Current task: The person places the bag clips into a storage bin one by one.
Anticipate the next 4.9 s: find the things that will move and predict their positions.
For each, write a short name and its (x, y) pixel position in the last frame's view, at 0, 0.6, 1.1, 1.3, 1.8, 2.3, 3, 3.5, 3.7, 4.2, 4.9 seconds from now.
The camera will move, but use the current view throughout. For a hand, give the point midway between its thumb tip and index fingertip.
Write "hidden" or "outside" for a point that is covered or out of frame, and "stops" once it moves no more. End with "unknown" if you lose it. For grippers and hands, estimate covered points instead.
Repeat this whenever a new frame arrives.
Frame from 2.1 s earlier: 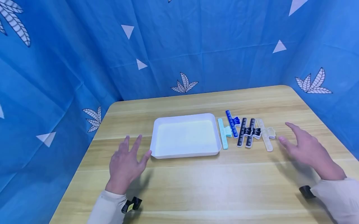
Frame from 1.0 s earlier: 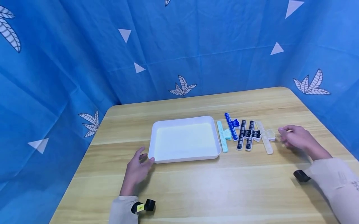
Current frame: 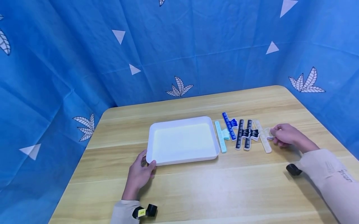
clear bag clip: (264, 136) (265, 136) (266, 136) (266, 135) (267, 134) (267, 131) (263, 130) (259, 129) (258, 128) (254, 128) (250, 127)
right hand: (270, 133) (270, 136) (270, 136) (270, 135) (271, 132) (271, 129) (268, 129) (264, 128) (263, 127) (259, 127) (255, 126)

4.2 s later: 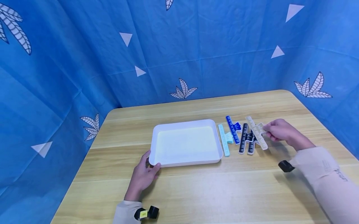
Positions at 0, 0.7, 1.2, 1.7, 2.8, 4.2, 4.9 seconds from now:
clear bag clip: (258, 132) (254, 131) (251, 130) (248, 131) (243, 129) (235, 128) (232, 128)
right hand: (263, 131) (259, 130) (256, 129) (253, 128) (248, 127) (240, 126) (237, 127)

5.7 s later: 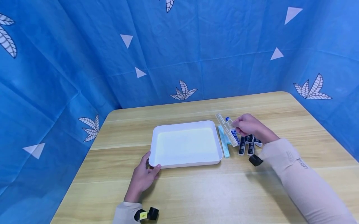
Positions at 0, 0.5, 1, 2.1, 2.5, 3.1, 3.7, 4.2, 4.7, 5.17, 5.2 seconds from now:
clear bag clip: (228, 129) (225, 130) (222, 130) (218, 132) (217, 133) (215, 134) (212, 134) (210, 135) stops
right hand: (232, 127) (229, 127) (225, 127) (220, 129) (220, 129) (218, 131) (214, 131) (213, 133) stops

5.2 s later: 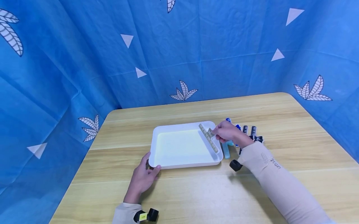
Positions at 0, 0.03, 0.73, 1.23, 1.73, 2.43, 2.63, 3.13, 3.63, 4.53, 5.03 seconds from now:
clear bag clip: (209, 138) (209, 138) (209, 139) (208, 140) (208, 141) (207, 143) (207, 143) (209, 143) (210, 143) (209, 144) (207, 145)
right hand: (212, 135) (212, 135) (211, 136) (210, 137) (210, 138) (208, 139) (208, 139) (209, 140) (211, 140) (214, 142) (215, 141)

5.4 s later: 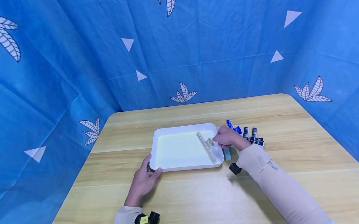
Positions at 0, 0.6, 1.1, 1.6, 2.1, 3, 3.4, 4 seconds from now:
right hand: (214, 142) (216, 140) (221, 138) (228, 136) (234, 136) (247, 135) (253, 135) (257, 137)

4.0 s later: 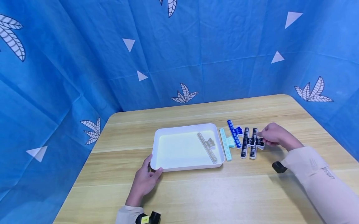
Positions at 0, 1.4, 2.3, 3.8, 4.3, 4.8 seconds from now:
black piano-pattern bag clip: (255, 143) (255, 143) (255, 142) (261, 139) stops
right hand: (258, 137) (264, 144) (262, 144) (265, 139) stops

